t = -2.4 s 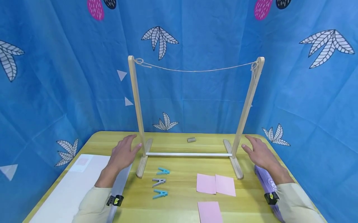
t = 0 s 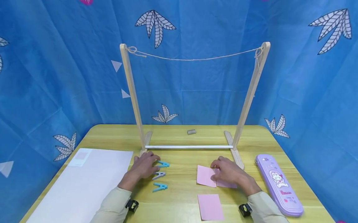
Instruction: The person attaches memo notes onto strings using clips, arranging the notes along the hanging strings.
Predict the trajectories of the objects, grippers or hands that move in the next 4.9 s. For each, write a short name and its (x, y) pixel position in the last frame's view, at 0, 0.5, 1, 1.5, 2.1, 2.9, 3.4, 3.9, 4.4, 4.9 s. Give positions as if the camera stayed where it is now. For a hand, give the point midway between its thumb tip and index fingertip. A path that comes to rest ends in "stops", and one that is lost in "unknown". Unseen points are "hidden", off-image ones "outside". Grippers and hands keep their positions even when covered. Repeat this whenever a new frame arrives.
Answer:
blue clothespin: (164, 164) (164, 164) (164, 164) (163, 161) (161, 156) (159, 142) (155, 123) (149, 106) (147, 93) (145, 81)
pink memo note: (206, 176) (206, 176) (206, 176) (206, 176) (205, 175) (199, 149) (193, 133) (185, 119) (180, 111) (177, 99)
left hand: (162, 163) (161, 164) (161, 163) (161, 160) (162, 153) (160, 140) (155, 121) (150, 102) (148, 89) (147, 78)
right hand: (212, 172) (212, 173) (212, 173) (210, 167) (208, 163) (203, 139) (197, 124) (189, 110) (185, 102) (183, 90)

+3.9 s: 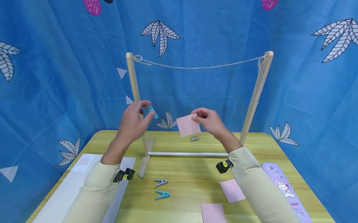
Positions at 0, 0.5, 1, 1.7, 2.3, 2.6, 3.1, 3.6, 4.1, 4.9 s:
blue clothespin: (153, 112) (151, 99) (150, 88) (152, 69) (155, 59) (156, 59) (157, 56) (159, 61) (158, 65) (158, 66)
pink memo note: (189, 125) (184, 117) (180, 106) (169, 95) (161, 85) (160, 82) stops
left hand: (154, 108) (153, 96) (152, 84) (153, 63) (157, 52) (157, 52) (159, 49) (162, 55) (162, 58) (161, 58)
right hand: (193, 116) (188, 108) (186, 96) (176, 87) (170, 76) (169, 74) stops

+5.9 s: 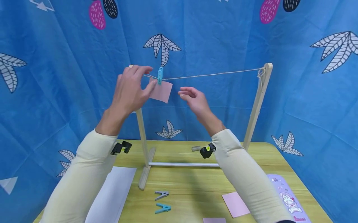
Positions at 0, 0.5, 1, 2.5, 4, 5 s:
left hand: (156, 76) (153, 96) (156, 114) (155, 144) (161, 181) (161, 194)
right hand: (182, 92) (188, 102) (195, 116) (214, 145) (228, 180) (236, 196)

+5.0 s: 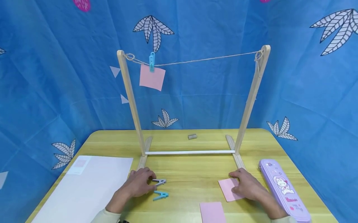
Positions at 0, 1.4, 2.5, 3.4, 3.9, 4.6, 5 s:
gray clothespin: (160, 182) (160, 181) (159, 177) (161, 160) (164, 158) (166, 145) (168, 128)
pink memo note: (230, 190) (231, 188) (231, 188) (220, 163) (213, 157) (211, 143) (211, 133)
left hand: (158, 183) (158, 183) (158, 176) (159, 159) (162, 158) (163, 144) (166, 128)
right hand: (231, 182) (234, 183) (234, 185) (224, 155) (219, 149) (216, 132) (214, 123)

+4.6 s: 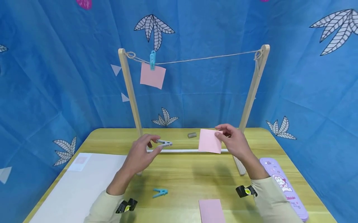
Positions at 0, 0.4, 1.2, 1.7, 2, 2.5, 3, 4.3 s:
gray clothespin: (166, 143) (168, 126) (168, 100) (166, 77) (167, 69) (170, 56) (173, 54) (176, 59)
pink memo note: (210, 141) (210, 131) (200, 115) (198, 103) (199, 98) (191, 88) (184, 81) (180, 78)
left hand: (163, 142) (166, 126) (165, 98) (164, 74) (166, 65) (169, 52) (171, 50) (177, 51)
right hand: (216, 131) (214, 121) (207, 105) (205, 93) (206, 86) (200, 76) (194, 70) (189, 68)

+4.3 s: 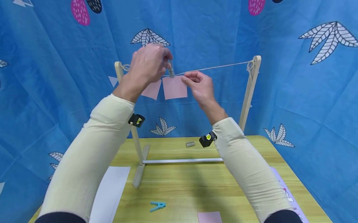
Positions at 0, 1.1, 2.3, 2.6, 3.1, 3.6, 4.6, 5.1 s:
left hand: (172, 62) (173, 67) (166, 70) (162, 85) (155, 104) (152, 122) (151, 149) (153, 161)
right hand: (184, 77) (184, 77) (189, 81) (192, 88) (196, 102) (199, 122) (206, 144) (208, 156)

